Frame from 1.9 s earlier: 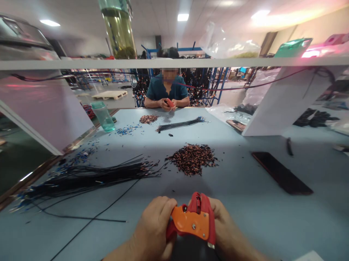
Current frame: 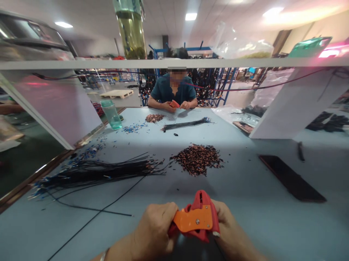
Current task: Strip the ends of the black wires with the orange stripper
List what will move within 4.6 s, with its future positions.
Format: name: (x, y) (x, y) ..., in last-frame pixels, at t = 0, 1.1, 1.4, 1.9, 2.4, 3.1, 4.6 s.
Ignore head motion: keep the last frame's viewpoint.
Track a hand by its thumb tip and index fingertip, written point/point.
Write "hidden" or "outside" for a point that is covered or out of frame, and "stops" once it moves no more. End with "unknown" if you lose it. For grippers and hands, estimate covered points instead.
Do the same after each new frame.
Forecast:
orange and red wire stripper: (188, 220) (156, 178) (144, 168) (139, 166) (138, 167) (162, 189) (175, 205)
thin black wire: hidden (211, 198) (198, 203) (185, 200) (173, 200) (211, 187) (214, 199)
left hand: (177, 221)/(177, 229) (151, 187)/(167, 191) (146, 176)/(158, 173) (146, 173)/(152, 168) (146, 173)/(152, 169) (160, 206)/(177, 201) (172, 232)/(192, 223)
right hand: (188, 220)/(191, 226) (202, 197)/(200, 200) (198, 200)/(197, 208) (188, 199)/(187, 203) (176, 195)/(173, 198) (200, 186)/(198, 190) (206, 194)/(202, 200)

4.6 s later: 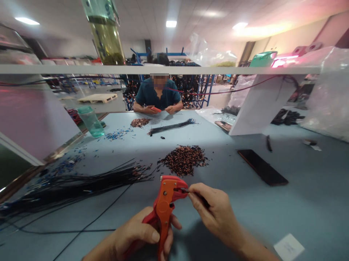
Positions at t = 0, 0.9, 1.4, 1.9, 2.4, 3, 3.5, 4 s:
left hand: (161, 239)/(181, 226) (160, 240)/(180, 227) (163, 240)/(180, 229) (161, 239)/(180, 228) (166, 240)/(172, 238) (169, 237)/(164, 241) (170, 238)/(164, 242) (172, 239)/(165, 244)

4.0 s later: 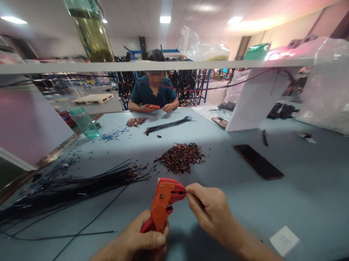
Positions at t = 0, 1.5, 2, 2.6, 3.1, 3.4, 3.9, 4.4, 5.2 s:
orange and red wire stripper: (159, 213) (156, 206) (158, 208) (174, 222) (174, 221) (173, 222) (172, 222) (140, 188) (142, 193)
thin black wire: (197, 199) (190, 201) (188, 195) hidden hidden hidden hidden (188, 193) (183, 203)
left hand: (166, 239)/(161, 244) (163, 240)/(170, 225) (162, 221)/(162, 214) (157, 228)/(165, 209) (157, 228)/(165, 211) (157, 227)/(164, 216) (157, 227)/(160, 230) (152, 200)/(150, 202) (149, 206)/(155, 199)
right hand: (189, 193)/(186, 202) (181, 199)/(181, 208) (179, 196)/(180, 203) (174, 213)/(182, 217) (171, 217)/(180, 221) (171, 220)/(180, 222) (167, 225)/(176, 223) (180, 194)/(180, 199) (177, 203)/(180, 210)

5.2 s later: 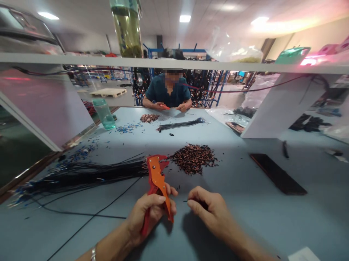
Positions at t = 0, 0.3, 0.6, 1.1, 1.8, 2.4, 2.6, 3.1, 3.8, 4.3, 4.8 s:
orange and red wire stripper: (157, 186) (161, 188) (160, 187) (147, 178) (150, 179) (155, 183) (160, 186) (166, 194) (173, 203) stops
thin black wire: (196, 202) (193, 206) (193, 206) (191, 198) (197, 190) (202, 199) (205, 188) (208, 185) (211, 190) stops
left hand: (163, 199)/(170, 193) (167, 206)/(174, 199) (167, 203)/(174, 198) (159, 189)/(162, 183) (161, 191)/(164, 185) (165, 198)/(168, 189) (166, 202)/(172, 194) (166, 210)/(179, 206) (170, 234)/(186, 224) stops
right hand: (190, 201)/(193, 208) (186, 206)/(190, 214) (187, 205)/(189, 213) (193, 198)/(193, 206) (199, 192)/(198, 199) (207, 195)/(207, 201) (208, 188)/(206, 195) (206, 184)/(207, 191) (205, 188)/(203, 193) (205, 188)/(201, 192) (206, 187)/(205, 196)

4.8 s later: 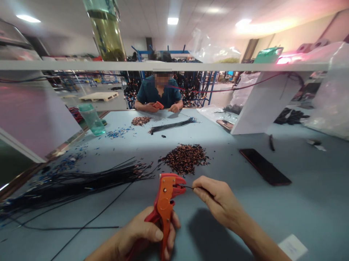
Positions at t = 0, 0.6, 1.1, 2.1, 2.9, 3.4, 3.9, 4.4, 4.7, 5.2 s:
orange and red wire stripper: (164, 207) (165, 211) (165, 210) (165, 211) (166, 216) (166, 218) (165, 219) (165, 219) stops
thin black wire: (201, 189) (196, 192) (198, 190) (205, 192) (204, 196) (204, 197) (204, 198) (205, 198) (204, 198) (201, 196)
left hand: (161, 238)/(178, 225) (161, 244)/(180, 232) (161, 242)/(179, 230) (161, 243)/(180, 231) (165, 247)/(182, 233) (167, 249)/(174, 247) (167, 249)/(172, 248) (168, 250)/(168, 254) (170, 250)/(166, 254) (173, 245)/(162, 253)
right hand: (196, 187)/(196, 196) (199, 190)/(206, 202) (197, 188)/(198, 199) (198, 190)/(203, 202) (199, 197)/(205, 207) (198, 198)/(205, 208) (199, 199)/(206, 209) (198, 198)/(205, 208) (197, 198)/(203, 210) (194, 194)/(195, 207)

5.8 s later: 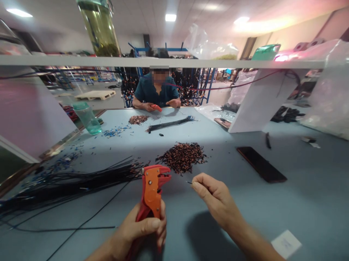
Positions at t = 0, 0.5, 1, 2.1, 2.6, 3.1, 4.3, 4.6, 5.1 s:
orange and red wire stripper: (152, 199) (152, 200) (153, 203) (174, 221) (174, 221) (174, 223) (145, 191) (152, 198) (161, 210)
thin black wire: (194, 184) (196, 192) (193, 200) hidden hidden hidden (192, 190) (194, 190) (197, 190)
left hand: (160, 222)/(161, 218) (163, 225)/(166, 214) (164, 230)/(167, 215) (159, 224)/(168, 210) (157, 226)/(168, 209) (157, 227)/(167, 214) (157, 205)/(156, 203) (154, 218)/(162, 213) (158, 241)/(169, 233)
right hand: (195, 182)/(198, 194) (191, 191)/(187, 196) (185, 198)/(185, 207) (177, 212)/(184, 215) (175, 215)/(183, 220) (175, 217)/(184, 222) (184, 189)/(185, 196) (187, 189)/(182, 194) (190, 190)/(188, 195)

